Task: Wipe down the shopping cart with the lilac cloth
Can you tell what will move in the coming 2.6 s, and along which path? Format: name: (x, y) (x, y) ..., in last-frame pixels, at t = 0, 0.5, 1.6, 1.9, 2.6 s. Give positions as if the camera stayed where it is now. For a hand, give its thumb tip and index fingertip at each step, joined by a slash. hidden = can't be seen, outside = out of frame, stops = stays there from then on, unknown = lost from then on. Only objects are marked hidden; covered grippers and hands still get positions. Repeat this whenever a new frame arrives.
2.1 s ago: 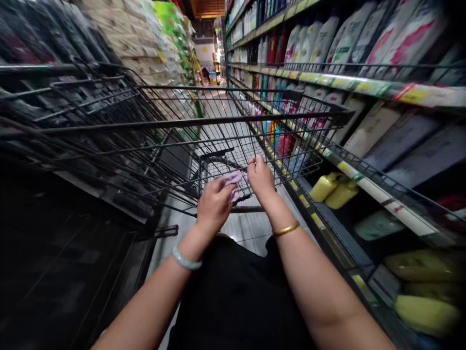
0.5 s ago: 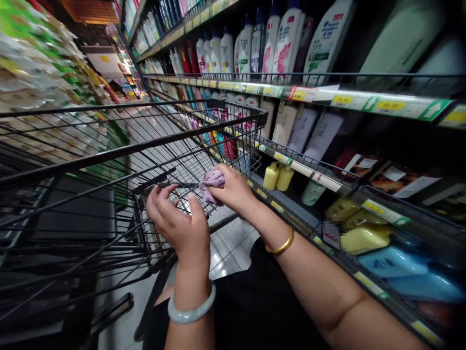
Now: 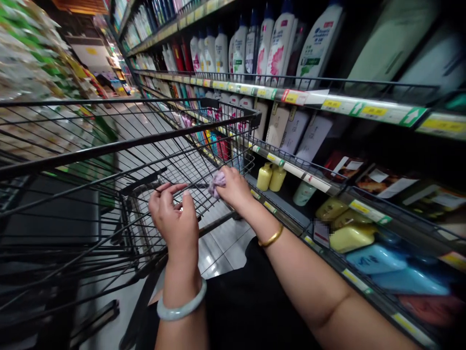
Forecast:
lilac cloth: (217, 184) (228, 180) (227, 169) (220, 164) (199, 178)
left hand: (186, 193)/(185, 187) (186, 193)/(186, 188) (180, 198)/(189, 193) (182, 198)/(191, 195) (178, 198)/(184, 193)
right hand: (219, 186)/(218, 176) (229, 179)/(228, 170) (225, 178)/(226, 169) (216, 171)/(224, 152) (195, 186)/(197, 170)

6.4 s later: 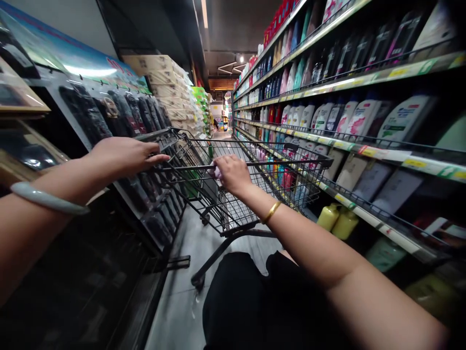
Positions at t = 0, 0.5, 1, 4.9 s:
lilac cloth: (218, 174) (220, 169) (236, 160) hidden
black wire shopping cart: (233, 185) (227, 188) (227, 177) (310, 167)
right hand: (222, 171)/(213, 162) (221, 170)/(218, 163) (235, 165)/(233, 156) unknown

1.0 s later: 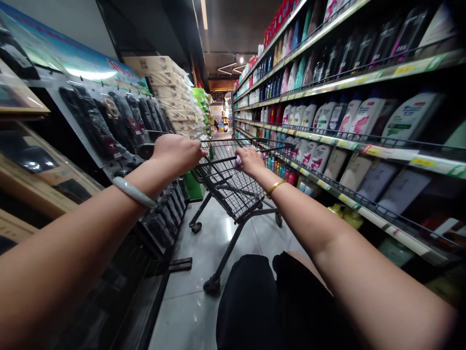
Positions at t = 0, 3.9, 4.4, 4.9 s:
lilac cloth: (239, 160) hidden hidden (327, 176)
black wire shopping cart: (229, 178) (317, 167) (316, 168) (312, 168)
left hand: (207, 151)/(191, 154) (334, 150)/(296, 149) stops

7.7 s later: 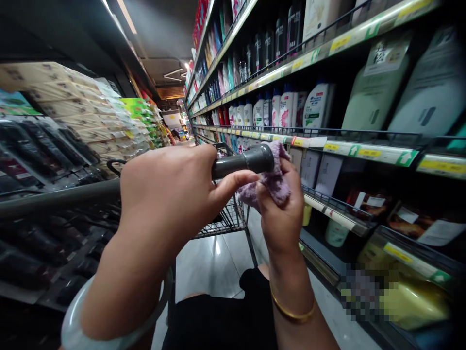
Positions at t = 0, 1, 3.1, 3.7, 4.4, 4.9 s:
lilac cloth: (271, 178) (236, 183) (179, 149) (146, 149) (169, 155) (162, 143)
black wire shopping cart: (204, 199) (168, 203) (144, 238) (161, 235) (172, 230) (172, 224)
left hand: (256, 173)/(209, 179) (177, 178)/(162, 183) (175, 165)/(170, 149) (158, 155)/(146, 153) (172, 154)/(165, 156) (161, 143)/(164, 148)
right hand: (260, 185)/(274, 155) (236, 209)/(225, 181) (155, 105)/(188, 139) (183, 138)/(206, 148) (199, 139)/(217, 145) (182, 141)/(204, 148)

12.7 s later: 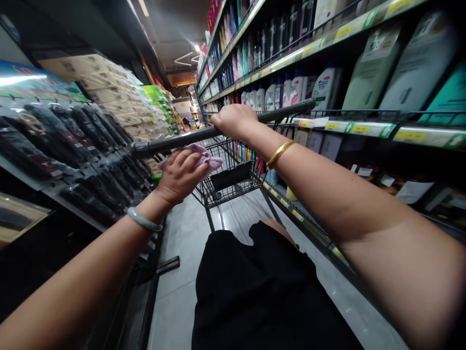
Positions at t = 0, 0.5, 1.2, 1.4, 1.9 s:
lilac cloth: (202, 159) (206, 164) (227, 157) (233, 148) (236, 149)
black wire shopping cart: (222, 162) (221, 160) (216, 155) (218, 154) (223, 153)
left hand: (207, 167)/(206, 166) (215, 164)/(216, 165) (216, 144)/(228, 149) (224, 148)/(221, 139) (224, 148)/(223, 141)
right hand: (213, 116)/(222, 122) (205, 116)/(213, 127) (221, 168)/(220, 153) (231, 152)/(229, 144) (233, 155)/(231, 147)

